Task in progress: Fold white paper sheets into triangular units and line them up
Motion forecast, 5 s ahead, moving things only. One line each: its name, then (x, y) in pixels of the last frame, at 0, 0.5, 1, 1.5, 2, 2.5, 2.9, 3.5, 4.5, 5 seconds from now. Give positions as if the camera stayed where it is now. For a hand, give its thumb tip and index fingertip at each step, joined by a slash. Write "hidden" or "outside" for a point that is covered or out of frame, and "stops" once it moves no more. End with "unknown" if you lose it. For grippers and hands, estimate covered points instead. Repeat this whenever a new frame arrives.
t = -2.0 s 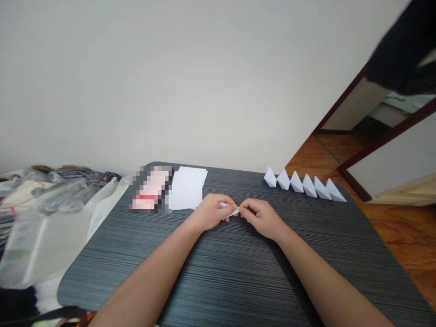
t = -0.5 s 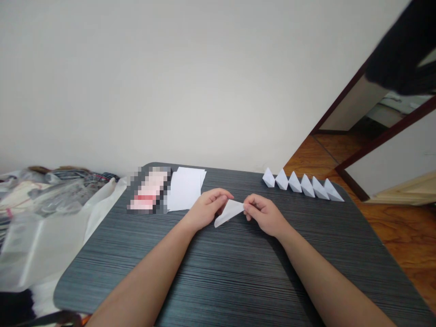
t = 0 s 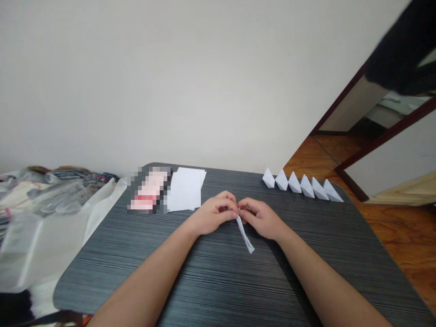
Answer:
folded white paper: (243, 231) (234, 200) (232, 205) stops
left hand: (238, 214)/(239, 217) (227, 196)/(228, 200) (236, 209)/(235, 211) (232, 203)/(236, 202) (232, 203)/(235, 203) (236, 209)/(238, 212) (233, 203)/(235, 209) (235, 202)/(234, 210) (237, 207)/(237, 200) (235, 206)/(237, 209)
right hand: (241, 212)/(238, 212) (248, 201)/(243, 200) (243, 208)/(240, 207) (245, 204)/(244, 198) (244, 206)/(245, 203) (244, 207)/(242, 210) (245, 204)/(245, 202) (245, 206)/(237, 202) (243, 206)/(243, 214) (244, 205)/(243, 200)

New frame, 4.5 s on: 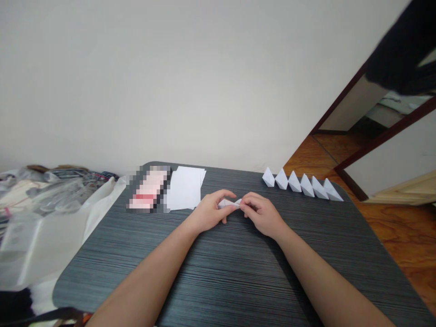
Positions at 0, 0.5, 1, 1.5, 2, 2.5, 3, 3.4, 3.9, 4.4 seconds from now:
left hand: (237, 206)/(237, 199) (235, 205)/(237, 208) (233, 204)/(236, 208) (235, 206)/(237, 210) (234, 205)/(237, 210) (235, 207)/(237, 213) (236, 209)/(237, 215) (234, 204)/(236, 210) stops
right hand: (243, 205)/(242, 213) (244, 204)/(243, 199) (242, 206)/(241, 199) (242, 208)/(242, 214) (242, 207)/(242, 213) (240, 209)/(239, 212) (241, 208)/(239, 212) (243, 205)/(242, 209) (243, 206)/(239, 203) (245, 206)/(238, 209)

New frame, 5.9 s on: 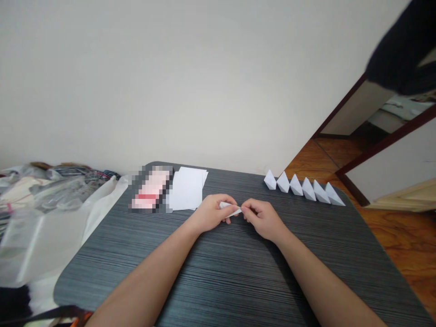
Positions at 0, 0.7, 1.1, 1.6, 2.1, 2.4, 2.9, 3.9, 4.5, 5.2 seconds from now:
folded white paper: (232, 209) (233, 208) (233, 209) (233, 208) (234, 202) (234, 198) (235, 198) (237, 202) (239, 207) (240, 206)
left hand: (237, 207)/(238, 209) (236, 208)/(237, 214) (236, 209)/(237, 215) (236, 208)/(237, 214) (233, 199)/(234, 206) (230, 196)/(232, 198) (230, 199)/(233, 185) (238, 212)/(235, 185) (242, 216)/(243, 200) (236, 206)/(240, 194)
right hand: (245, 209)/(244, 216) (245, 210)/(243, 218) (244, 210)/(242, 217) (244, 209)/(242, 217) (249, 204)/(247, 212) (250, 202)/(250, 211) (253, 200)/(252, 210) (248, 207)/(245, 206) (244, 212)/(239, 206) (248, 205)/(240, 196)

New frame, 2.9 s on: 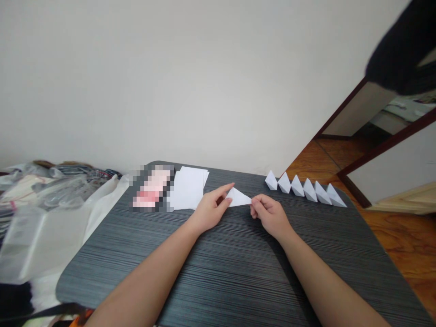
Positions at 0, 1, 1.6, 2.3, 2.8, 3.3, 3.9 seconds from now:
folded white paper: (236, 198) (238, 203) (240, 208) (241, 206) (241, 201) stops
left hand: (231, 200)/(234, 185) (239, 213)/(236, 185) (244, 216)/(245, 200) (237, 206)/(242, 194) (231, 200)/(240, 197) (236, 204)/(236, 197) (237, 205)/(236, 194)
right hand: (254, 200)/(253, 210) (249, 207)/(246, 206) (245, 212)/(240, 206) (249, 206)/(241, 196) (252, 206)/(242, 196) (251, 208)/(242, 196) (248, 206)/(240, 198)

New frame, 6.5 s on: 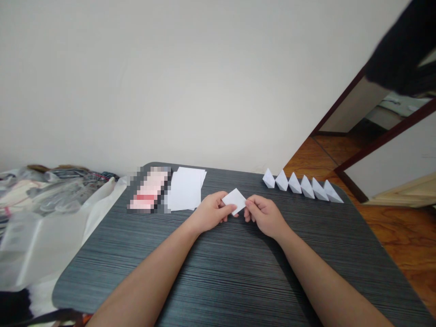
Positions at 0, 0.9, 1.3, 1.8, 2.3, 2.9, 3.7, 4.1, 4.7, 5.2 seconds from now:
folded white paper: (235, 201) (237, 210) (238, 212) (239, 212) (238, 210) (235, 214) (238, 208) (238, 206) (238, 205) (237, 202)
left hand: (236, 207)/(237, 206) (239, 214)/(235, 219) (239, 216)/(233, 220) (239, 217)/(232, 221) (239, 214)/(234, 219) (236, 204)/(233, 216) (234, 203)/(232, 217) (237, 208)/(234, 216) (239, 213)/(238, 220) (238, 213)/(238, 219)
right hand: (247, 203)/(247, 214) (245, 205)/(244, 214) (244, 204)/(244, 212) (244, 202)/(240, 207) (245, 202)/(242, 209) (241, 207)/(243, 219) (244, 203)/(245, 215) (245, 202)/(246, 213) (246, 202)/(246, 212) (245, 203)/(247, 216)

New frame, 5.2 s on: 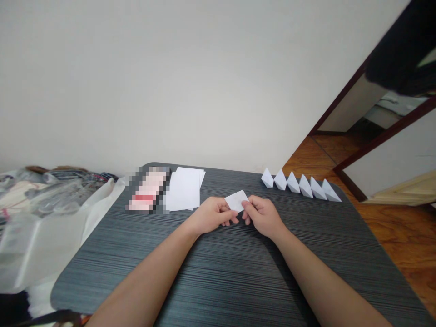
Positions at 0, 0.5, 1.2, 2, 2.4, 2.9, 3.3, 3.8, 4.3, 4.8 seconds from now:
folded white paper: (236, 202) (236, 201) (235, 205) (233, 215) (233, 214) (235, 207) (235, 205) (231, 206) (231, 207) (235, 212)
left hand: (237, 213)/(237, 219) (237, 208)/(237, 214) (232, 200)/(233, 211) (232, 202)/(231, 214) (232, 200)/(232, 210) (234, 203)/(234, 213) (235, 205)/(233, 212) (232, 200)/(232, 209) (231, 199)/(234, 209) (234, 204)/(236, 215)
right hand: (244, 203)/(246, 215) (242, 204)/(245, 216) (244, 204)/(246, 217) (240, 208)/(245, 221) (241, 207)/(245, 220) (244, 204)/(247, 217) (245, 202)/(247, 215) (242, 208)/(237, 203) (241, 212)/(235, 207) (243, 206)/(240, 210)

